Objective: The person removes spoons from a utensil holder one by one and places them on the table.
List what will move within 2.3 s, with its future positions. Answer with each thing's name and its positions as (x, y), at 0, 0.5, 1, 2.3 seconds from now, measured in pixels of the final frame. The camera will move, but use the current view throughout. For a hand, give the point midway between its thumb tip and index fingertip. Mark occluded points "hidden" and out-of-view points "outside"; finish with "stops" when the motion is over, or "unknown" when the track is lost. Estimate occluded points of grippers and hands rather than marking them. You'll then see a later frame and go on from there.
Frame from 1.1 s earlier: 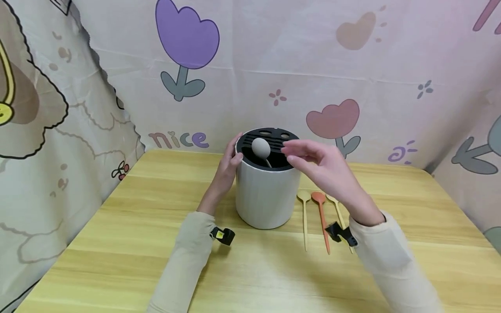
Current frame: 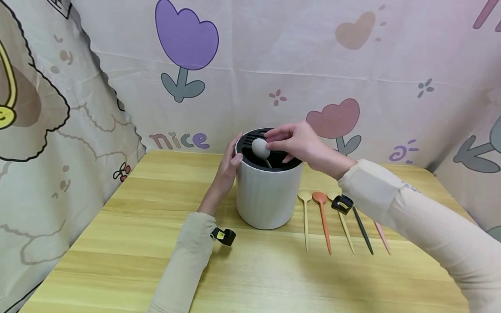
white plastic spoon: (265, 157) (265, 158) (266, 158) (292, 106)
right hand: (261, 141) (258, 148) (260, 149) (296, 87)

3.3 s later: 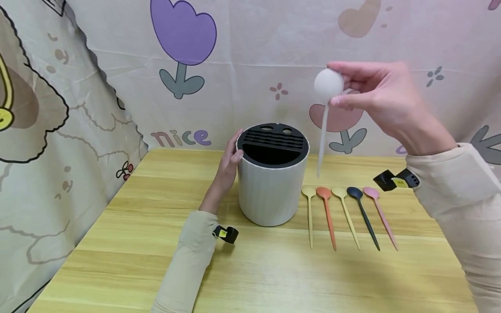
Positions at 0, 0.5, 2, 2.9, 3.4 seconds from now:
white plastic spoon: (327, 102) (328, 143) (363, 185) (391, 196) (390, 199)
right hand: (328, 83) (321, 129) (359, 175) (389, 189) (386, 191)

